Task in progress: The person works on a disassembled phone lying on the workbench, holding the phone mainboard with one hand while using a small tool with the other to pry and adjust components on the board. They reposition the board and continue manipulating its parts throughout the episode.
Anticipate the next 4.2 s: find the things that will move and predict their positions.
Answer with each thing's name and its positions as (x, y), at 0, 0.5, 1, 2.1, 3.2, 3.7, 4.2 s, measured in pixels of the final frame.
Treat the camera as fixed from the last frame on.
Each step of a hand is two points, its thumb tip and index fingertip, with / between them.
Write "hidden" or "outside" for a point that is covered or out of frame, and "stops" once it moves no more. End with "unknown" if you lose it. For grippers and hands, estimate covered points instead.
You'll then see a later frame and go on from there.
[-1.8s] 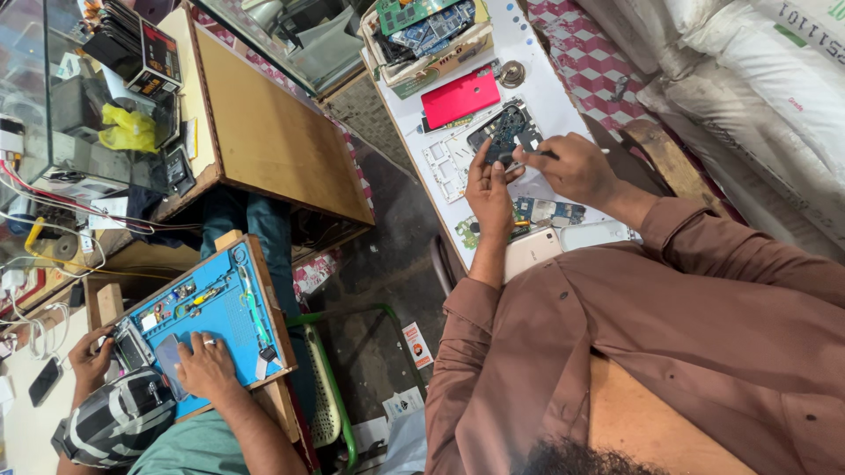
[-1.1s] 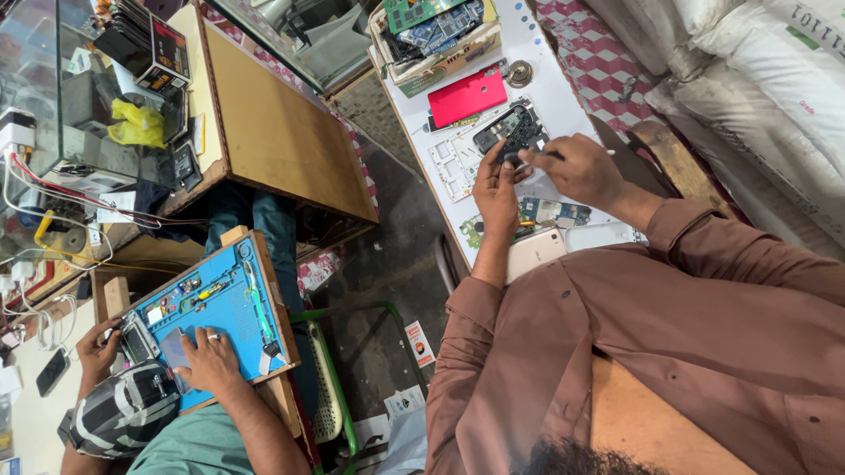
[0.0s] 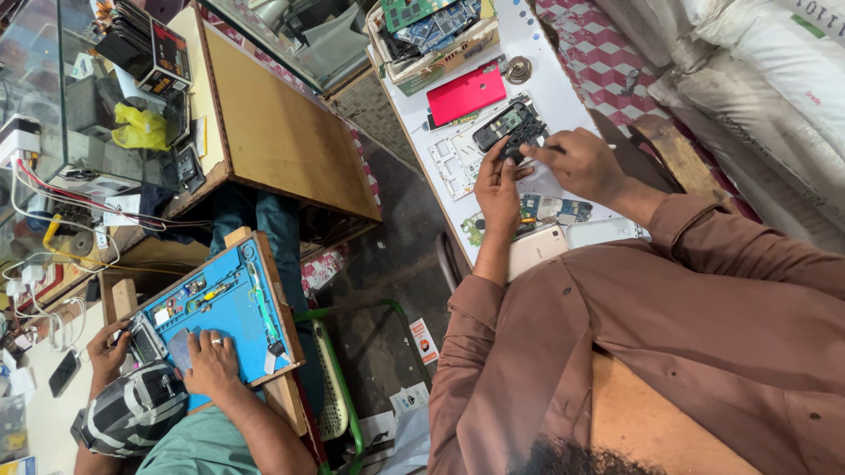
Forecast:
right hand: (550, 159)/(524, 150) (559, 140)/(538, 122) (552, 155)/(526, 144) (553, 152)/(528, 140) (559, 140)/(537, 122) (550, 152)/(528, 144) (558, 144)/(532, 129)

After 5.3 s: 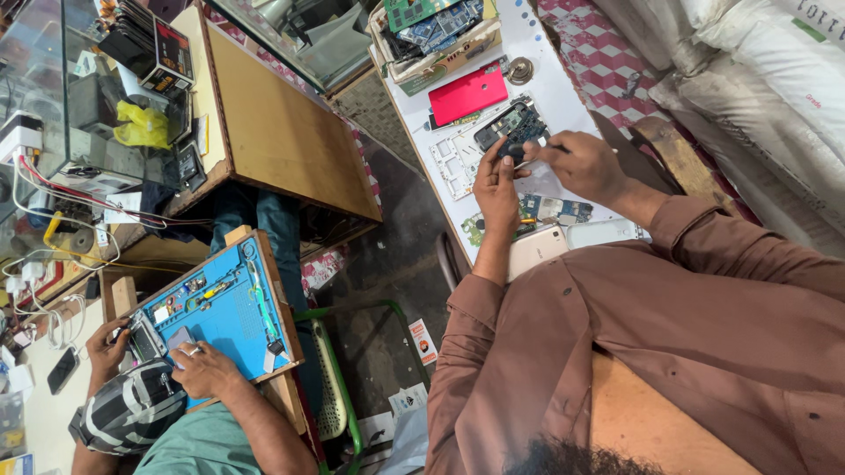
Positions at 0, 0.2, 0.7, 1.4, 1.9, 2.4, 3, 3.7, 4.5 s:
right hand: (550, 157)/(526, 149) (558, 140)/(540, 120) (554, 152)/(529, 137) (559, 143)/(535, 124) (551, 157)/(527, 146) (560, 140)/(539, 122) (560, 146)/(533, 127) (552, 154)/(527, 143) (550, 155)/(525, 140)

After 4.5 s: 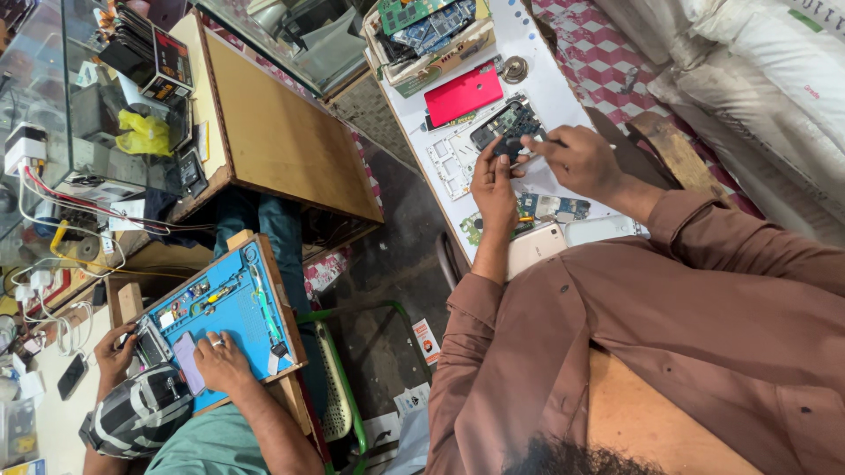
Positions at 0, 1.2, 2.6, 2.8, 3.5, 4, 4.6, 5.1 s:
black phone mainboard: (518, 136) (516, 139) (535, 130) (540, 125) (542, 124) (539, 116) (537, 123) (532, 139)
left hand: (506, 153)/(501, 134) (505, 154)/(501, 137) (520, 146)/(518, 126) (525, 142)/(522, 123) (526, 141)/(523, 121) (527, 141)/(524, 121) (527, 145)/(523, 127) (519, 159)/(516, 142)
right hand: (548, 153)/(522, 139) (557, 138)/(536, 120) (560, 148)/(529, 148) (576, 124)/(553, 113) (574, 123)/(554, 116) (569, 136)/(542, 128) (567, 131)/(550, 123) (564, 138)/(542, 121)

